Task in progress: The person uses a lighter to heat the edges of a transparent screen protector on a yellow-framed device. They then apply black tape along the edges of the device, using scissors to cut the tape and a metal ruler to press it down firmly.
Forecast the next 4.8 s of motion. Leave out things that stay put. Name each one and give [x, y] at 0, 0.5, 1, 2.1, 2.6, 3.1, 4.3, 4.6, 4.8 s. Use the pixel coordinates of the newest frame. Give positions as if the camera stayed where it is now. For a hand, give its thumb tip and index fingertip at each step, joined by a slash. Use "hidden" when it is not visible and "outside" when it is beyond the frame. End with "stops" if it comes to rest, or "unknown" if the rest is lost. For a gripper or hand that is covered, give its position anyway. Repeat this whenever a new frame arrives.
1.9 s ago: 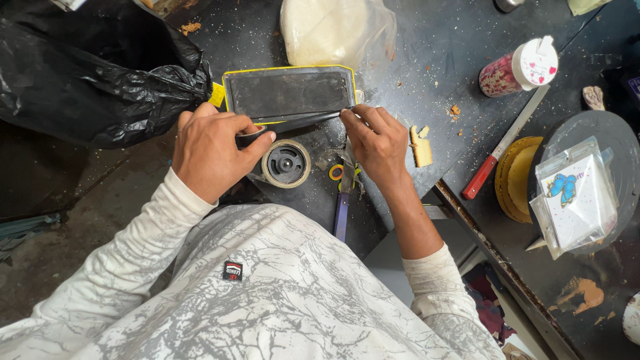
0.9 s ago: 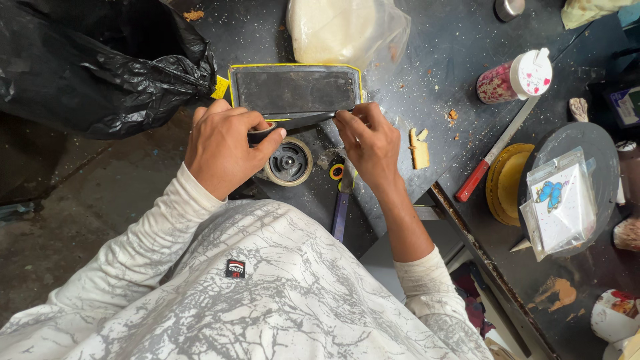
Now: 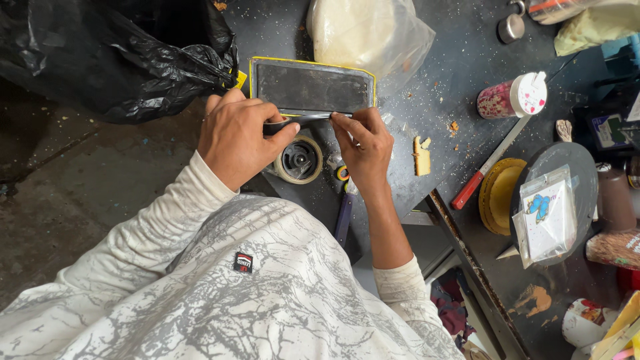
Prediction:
black tape roll: [275, 126] [263, 122] [266, 118] [261, 122] [264, 122] [265, 123] [267, 127] [270, 125] [276, 129]
left hand: [297, 130]/[276, 125] [288, 128]/[264, 119] [282, 131]/[267, 123] [282, 127]/[264, 122] [285, 129]/[266, 122] [285, 130]/[265, 124] [288, 127]/[268, 124] [292, 133]/[270, 129] [290, 143]/[272, 131]
right hand: [332, 122]/[334, 114] [338, 119]/[341, 113] [343, 121]/[345, 109] [373, 120]/[383, 117] [364, 127]/[366, 116] [354, 122]/[353, 112] [331, 125]/[333, 113] stops

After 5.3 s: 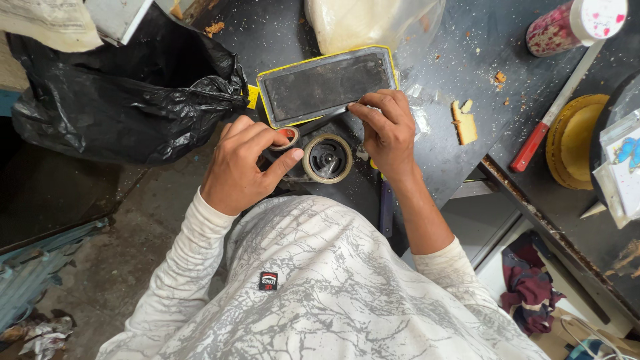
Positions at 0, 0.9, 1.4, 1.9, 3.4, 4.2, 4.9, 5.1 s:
yellow tape dispenser with black base: [327, 85] [332, 81] [332, 81] [333, 80] [315, 83] [301, 88] stops
black tape roll: [283, 139] [239, 139] [240, 139] [240, 132] [240, 136] [241, 138] stops
left hand: [300, 155]/[283, 147] [260, 143]/[243, 139] [263, 137]/[242, 141] [265, 131]/[244, 135] [266, 132]/[255, 114] [265, 137]/[252, 115] [269, 143]/[256, 118] [268, 142]/[256, 117]
right hand: [360, 113]/[353, 104] [368, 112]/[357, 103] [366, 114]/[356, 102] [365, 114]/[355, 102] [347, 117]/[334, 105] [325, 134]/[313, 114] [309, 138]/[294, 123] [298, 140]/[282, 124]

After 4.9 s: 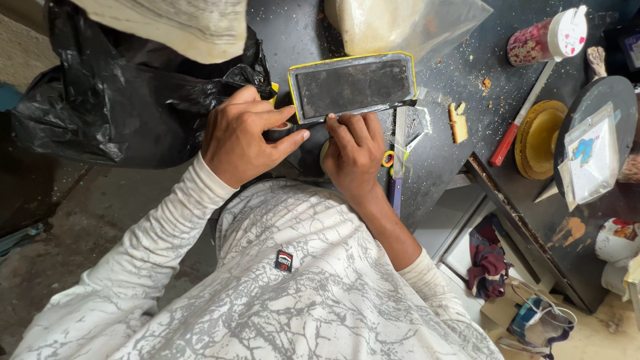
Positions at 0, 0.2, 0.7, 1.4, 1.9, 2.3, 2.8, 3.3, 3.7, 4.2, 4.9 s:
black tape roll: [279, 130] [278, 129] [281, 128] [291, 123] [302, 116] [301, 118] [304, 115] [322, 113] [327, 109] [311, 100] [308, 101]
long knife with blue handle: [398, 160] [398, 160] [398, 160] [398, 160] [417, 153] [426, 154] [363, 116] [354, 138] [349, 119] [330, 111] [417, 151]
left hand: [302, 136]/[291, 108] [302, 134]/[292, 107] [308, 132]/[291, 113] [311, 127]/[300, 112] [315, 129]/[307, 112] [315, 130]/[307, 115] [320, 119]/[306, 114] [337, 116]/[322, 116] [341, 119]/[329, 115] [325, 110]/[312, 108] [332, 116]/[326, 95]
right hand: [338, 133]/[329, 117] [326, 135]/[317, 117] [376, 122]/[380, 112] [341, 127]/[344, 113] [404, 163]/[411, 154] [426, 173]/[431, 159] [370, 172]/[385, 142] [365, 193]/[370, 155] [357, 169]/[360, 130] [342, 155]/[345, 121] [408, 166]/[421, 159]

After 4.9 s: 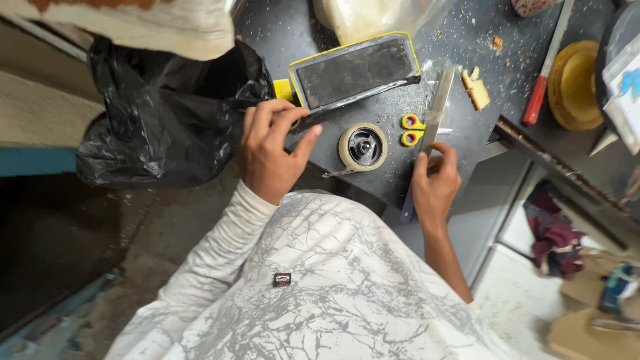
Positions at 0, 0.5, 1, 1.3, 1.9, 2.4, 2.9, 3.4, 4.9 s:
yellow tape dispenser with black base: [354, 71] [354, 71] [360, 77] [360, 76] [362, 76] [374, 83] [376, 80] [388, 74] [369, 80]
left hand: [314, 130]/[302, 112] [304, 122]/[293, 118] [299, 121]/[292, 120] [297, 120]/[290, 121] [322, 131]/[323, 121] [315, 124]/[316, 120] [316, 115]/[317, 114] [368, 109]/[370, 101] [338, 114]/[350, 104]
right hand: [420, 155]/[432, 145] [344, 122]/[343, 109] [326, 122]/[329, 109] [326, 124]/[327, 110] [325, 128]/[326, 113] [334, 129]/[333, 117] [410, 105]/[410, 97] [376, 112]/[379, 98] [420, 79]/[419, 67]

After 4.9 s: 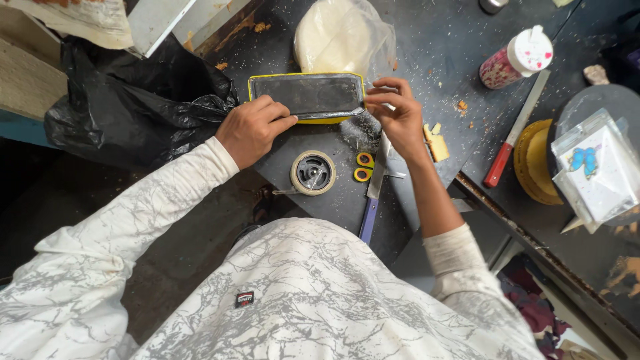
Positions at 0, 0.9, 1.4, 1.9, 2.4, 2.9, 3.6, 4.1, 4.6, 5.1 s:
yellow tape dispenser with black base: [306, 97] [252, 96] [221, 101] [233, 106] [247, 118] [287, 104] [277, 94] [283, 96] [300, 135] [294, 143]
left hand: [280, 126]/[292, 119] [244, 127]/[241, 124] [242, 128]/[236, 128] [245, 131]/[237, 126] [252, 134]/[245, 129] [269, 101]/[244, 86] [275, 83]/[267, 61] [311, 134]/[296, 38] [274, 195]/[327, 96] [245, 194]/[264, 90]
right hand: [367, 111]/[364, 99] [338, 125]/[335, 120] [302, 136]/[291, 126] [273, 140]/[263, 128] [352, 127]/[346, 121] [343, 102]/[348, 95] [315, 137]/[331, 123] [329, 168]/[319, 133] [331, 163]/[316, 135] [350, 153]/[328, 140]

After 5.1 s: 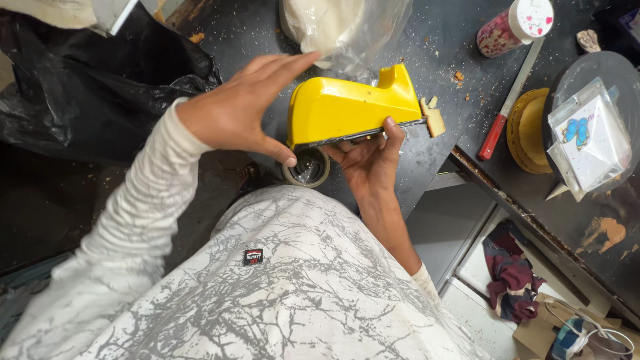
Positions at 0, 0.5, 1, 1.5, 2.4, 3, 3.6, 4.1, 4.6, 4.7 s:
yellow tape dispenser with black base: [352, 110] [338, 93] [342, 92] [337, 89] stops
black tape roll: hidden hidden hidden hidden [324, 144] [346, 162] [345, 143] [330, 142] [313, 139] [310, 141]
left hand: [291, 166]/[317, 55] [307, 113]/[301, 60] [301, 99]/[297, 62] [292, 89]/[284, 65] [318, 159]/[312, 146] [345, 182]/[345, 161] [355, 156]/[346, 147] [356, 152]/[335, 148] [340, 146]/[318, 145] [337, 150]/[318, 147]
right hand: [391, 121]/[359, 109] [375, 103]/[336, 112] [363, 128]/[356, 124] [368, 136]/[361, 132] [335, 153]/[333, 134] [358, 165]/[357, 161] [376, 153]/[385, 151] [410, 145]/[418, 143] [453, 135]/[459, 135] [472, 130]/[476, 134]

